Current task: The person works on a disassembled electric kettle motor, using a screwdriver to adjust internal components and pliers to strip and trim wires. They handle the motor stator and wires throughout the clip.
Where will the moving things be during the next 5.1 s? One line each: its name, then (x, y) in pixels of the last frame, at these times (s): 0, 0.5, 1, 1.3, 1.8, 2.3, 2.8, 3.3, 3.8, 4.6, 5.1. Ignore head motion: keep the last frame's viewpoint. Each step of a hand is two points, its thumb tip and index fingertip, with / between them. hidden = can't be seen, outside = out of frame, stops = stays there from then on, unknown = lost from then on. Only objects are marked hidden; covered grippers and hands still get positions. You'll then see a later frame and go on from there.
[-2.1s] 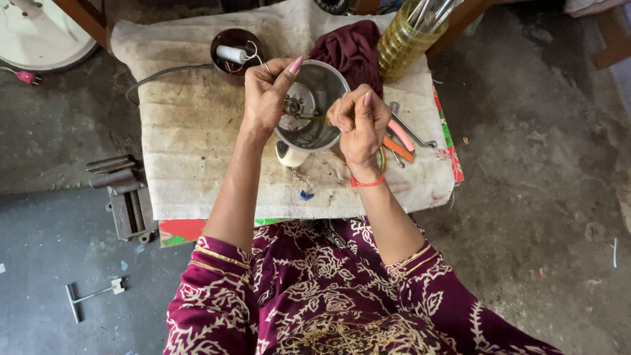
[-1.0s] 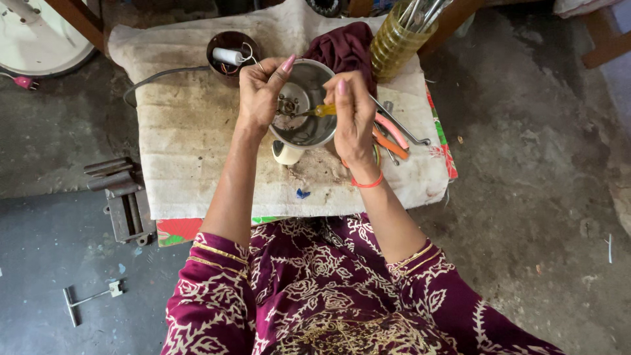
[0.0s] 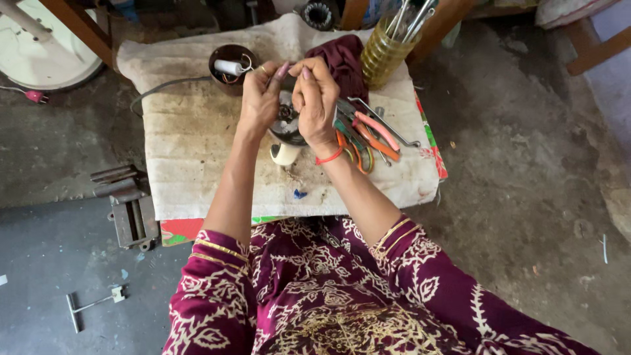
right hand: (307, 70)/(293, 77) (319, 77)/(310, 85) (331, 81)/(321, 88) (341, 82)/(332, 86) (351, 85)/(342, 89) (343, 85)/(332, 88) (342, 84)/(332, 89) (339, 80)/(330, 86) (327, 88)/(314, 93) (306, 98)/(299, 106) (299, 90)/(294, 100)

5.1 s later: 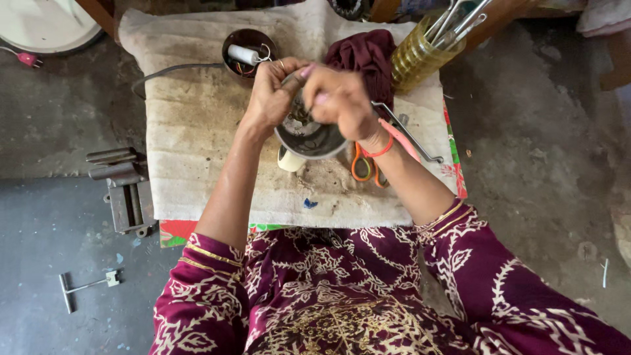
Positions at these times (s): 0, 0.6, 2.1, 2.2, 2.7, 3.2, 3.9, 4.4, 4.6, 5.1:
yellow-handled screwdriver: hidden hidden hidden (330, 124) (337, 122) (344, 121) (339, 120) (332, 124) (328, 121) (328, 126)
right hand: (323, 97)/(316, 107) (369, 94)/(345, 100) (332, 91)/(316, 94) (351, 94)/(345, 84) (352, 105)/(332, 124) (427, 101)/(384, 112) (419, 99)/(380, 109) (396, 104)/(365, 115) (379, 99)/(355, 120) (360, 103)/(344, 118)

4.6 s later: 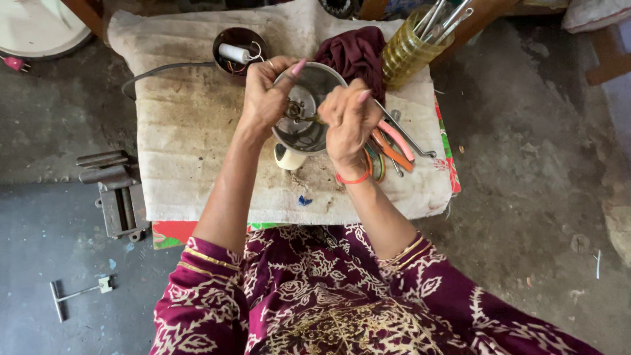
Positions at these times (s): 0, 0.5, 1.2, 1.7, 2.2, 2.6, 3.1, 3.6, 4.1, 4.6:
yellow-handled screwdriver: (315, 118) (315, 122) (312, 121) (332, 122) (333, 116) (327, 119) (321, 121) (318, 123) hidden hidden
right hand: (363, 96)/(342, 117) (345, 100)/(331, 115) (336, 79)/(318, 103) (344, 99)/(348, 102) (390, 78)/(367, 107) (379, 85)/(360, 113) (365, 91)/(351, 119) (357, 96)/(347, 124) (328, 100)/(319, 121) (318, 138)/(311, 146)

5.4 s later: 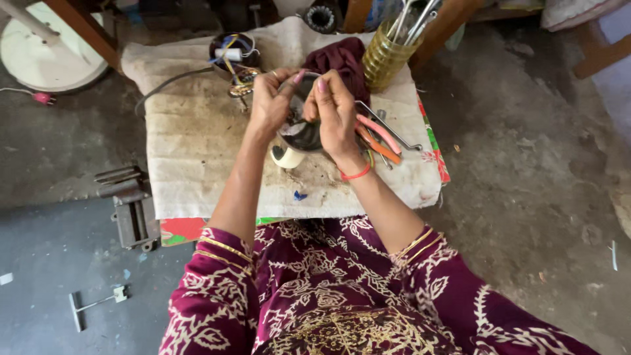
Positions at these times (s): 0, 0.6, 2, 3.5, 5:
steel electric kettle with cream handle: (302, 118) (320, 135) (321, 140) (325, 138) (190, 69)
yellow-handled screwdriver: hidden (396, 126) (376, 115) stops
motor stator with copper windings and wires: (245, 83) (245, 83) (273, 89) (256, 120) (279, 130)
left hand: (301, 74)/(307, 72) (340, 127)/(341, 108) (276, 118)/(247, 71) (222, 118)/(265, 110) (269, 135)/(282, 123)
right hand: (325, 83)/(318, 98) (462, 91)/(438, 105) (361, 145)/(372, 127) (358, 132)/(361, 131) (203, 41)/(219, 44)

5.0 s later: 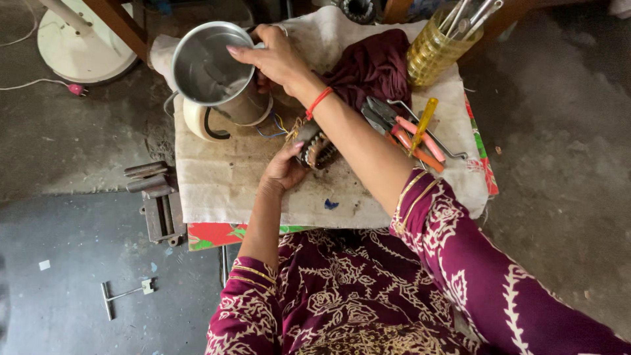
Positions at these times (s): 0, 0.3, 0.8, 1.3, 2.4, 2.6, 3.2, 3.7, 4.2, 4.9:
motor stator with copper windings and wires: (314, 146) (316, 141) (315, 137) (318, 134) (321, 132) (319, 138) (324, 134) stops
left hand: (300, 144)/(312, 130) (299, 157)/(307, 128) (311, 167)/(305, 122) (313, 162)/(306, 118) (330, 162)/(298, 105) (323, 164)/(285, 94) (331, 162)/(278, 111) (330, 164)/(297, 122) (331, 163)/(294, 117) (333, 173)/(340, 150)
right hand: (234, 50)/(250, 51) (341, 98)/(344, 82) (315, 170)/(341, 118) (319, 164)/(344, 115) (353, 132)/(339, 125) (342, 143)/(338, 127) (322, 153)/(328, 133) (383, 134)/(376, 146) (340, 196)/(339, 198) (341, 144)/(358, 116)

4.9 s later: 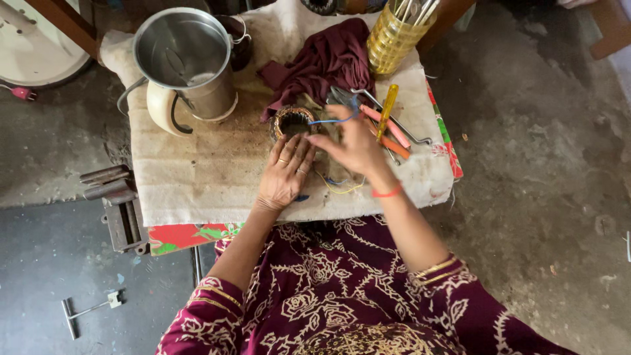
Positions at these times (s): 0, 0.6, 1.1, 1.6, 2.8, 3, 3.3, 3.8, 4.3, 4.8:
left hand: (306, 167)/(312, 143) (307, 166)/(313, 140) (324, 177)/(315, 149) (321, 175)/(316, 150) (265, 128)/(273, 132) (274, 132)/(277, 125) (277, 122)/(278, 108) (266, 117)/(277, 114) (261, 114)/(273, 112) (276, 116)/(274, 102)
right hand: (312, 136)/(327, 108) (332, 109)/(325, 117) (336, 105)/(324, 116) (333, 104)/(323, 116) (316, 121)/(310, 109) (315, 128)/(312, 110) (322, 135)/(324, 115) (321, 140)/(328, 125) (325, 130)/(328, 113) (335, 124)/(328, 101)

